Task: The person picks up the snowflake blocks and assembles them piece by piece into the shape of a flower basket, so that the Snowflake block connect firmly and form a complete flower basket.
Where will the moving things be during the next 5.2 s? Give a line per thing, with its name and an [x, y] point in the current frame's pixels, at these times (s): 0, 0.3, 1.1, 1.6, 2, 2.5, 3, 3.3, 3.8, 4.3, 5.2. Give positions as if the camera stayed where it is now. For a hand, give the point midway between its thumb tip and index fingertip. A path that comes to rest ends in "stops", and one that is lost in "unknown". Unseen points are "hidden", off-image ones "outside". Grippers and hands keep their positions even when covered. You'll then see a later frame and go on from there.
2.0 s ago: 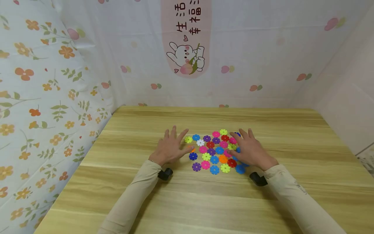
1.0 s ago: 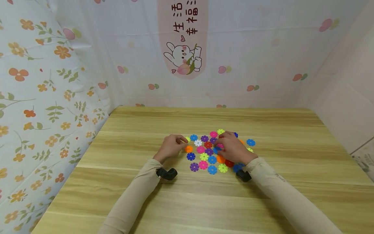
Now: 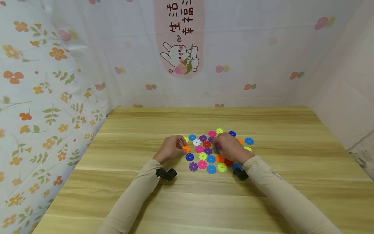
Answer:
orange snowflake block: [186, 149] [187, 147] [198, 143] [199, 143] [201, 143] [199, 142] [198, 143] [195, 142] [195, 140] [200, 143] [202, 144]
blue snowflake block: [217, 150] [215, 148] [206, 140] [205, 140] [205, 139] [202, 140] [198, 138] [196, 136] [196, 135] [201, 138] [203, 137]
blue snowflake block: [211, 159] [211, 159] [211, 159] [211, 159] [211, 159] [211, 159] [211, 159] [211, 159] [210, 158] [208, 140] [208, 139]
left hand: [188, 150] [189, 146] [202, 142] [202, 141] [204, 141] [202, 141] [200, 141] [196, 139] [198, 139] [202, 141] [203, 142]
right hand: [218, 151] [216, 149] [209, 140] [207, 140] [207, 139] [205, 140] [211, 140] [211, 159] [211, 159] [210, 141] [210, 139]

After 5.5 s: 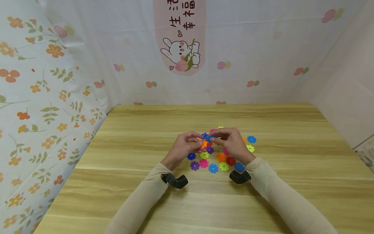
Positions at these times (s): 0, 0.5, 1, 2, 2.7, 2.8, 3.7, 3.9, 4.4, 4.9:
blue snowflake block: hidden hidden [236, 154] [234, 151] [225, 143] [223, 141] [215, 141] [214, 141] [212, 140] [211, 142]
left hand: [205, 141] [206, 140] [205, 139] [206, 141] [209, 139] [210, 140] [212, 142] [213, 143] [211, 141] [211, 145]
right hand: [211, 138] [213, 137] [237, 156] [237, 152] [227, 143] [225, 141] [217, 139] [216, 139] [217, 139] [214, 141]

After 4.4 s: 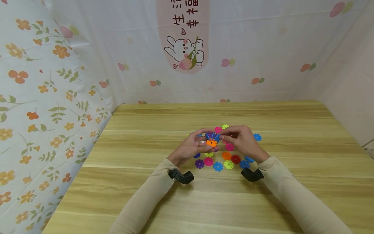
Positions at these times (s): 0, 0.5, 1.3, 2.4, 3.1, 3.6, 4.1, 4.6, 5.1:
orange snowflake block: [212, 143] [212, 147] [204, 144] [207, 145] [210, 147] [211, 145] [206, 142] stops
blue snowflake block: [249, 159] [249, 159] [249, 159] [237, 145] [216, 141] [215, 139] hidden hidden hidden
right hand: [221, 138] [219, 140] [249, 157] [239, 145] [220, 140] [218, 139] [219, 144] [217, 166] [220, 159]

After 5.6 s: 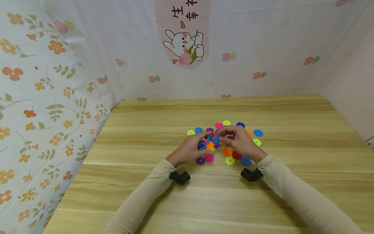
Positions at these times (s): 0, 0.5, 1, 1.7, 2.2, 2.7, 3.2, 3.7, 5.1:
orange snowflake block: [210, 146] [211, 147] [213, 145] [206, 141] [208, 142] [211, 142] [214, 141] [216, 142] [201, 138]
blue snowflake block: [246, 141] [246, 141] [246, 141] [246, 141] [243, 140] [228, 139] [221, 137] [220, 137] hidden
left hand: [216, 143] [217, 144] [219, 142] [215, 143] [215, 139] [218, 140] [222, 138] [223, 138] [207, 138]
right hand: [220, 138] [219, 141] [219, 136] [246, 142] [245, 142] [231, 138] [224, 136] [224, 137] [245, 155]

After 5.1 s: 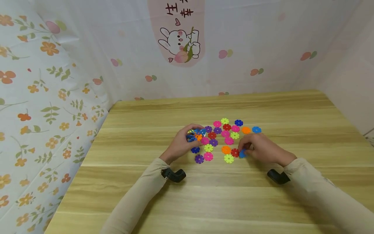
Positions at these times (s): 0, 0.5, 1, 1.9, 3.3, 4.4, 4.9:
orange snowflake block: [199, 137] [205, 136] [207, 136] [210, 136] [204, 139] [191, 133] [197, 135]
blue snowflake block: [243, 154] [220, 133] [212, 132] [213, 132] hidden hidden hidden
red snowflake block: [235, 153] [235, 153] hidden hidden [237, 150] [244, 150] [244, 150]
left hand: [205, 136] [213, 132] [215, 133] [219, 132] [214, 138] [200, 132] [204, 133]
right hand: [244, 153] [224, 133] [217, 133] [218, 134] [236, 153] [257, 128] [250, 130]

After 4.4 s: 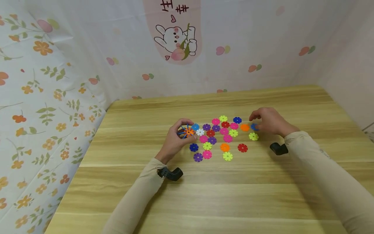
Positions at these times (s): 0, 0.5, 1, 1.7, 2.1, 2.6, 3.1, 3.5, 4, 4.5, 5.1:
orange snowflake block: [189, 132] [195, 134] [205, 133] [206, 135] [208, 133] [212, 137] [221, 134] [218, 136] [205, 138] [184, 131] [187, 135]
blue snowflake block: [254, 127] [248, 124] [214, 134] [213, 135] [215, 133] hidden hidden hidden hidden hidden hidden
left hand: [197, 130] [202, 132] [214, 132] [217, 134] [214, 129] [214, 127] [212, 124] [212, 125] [207, 130] [186, 123] [191, 127]
right hand: [255, 125] [248, 127] [218, 135] [215, 136] [217, 136] [223, 132] [226, 129] [225, 130] [232, 130] [243, 131] [235, 135]

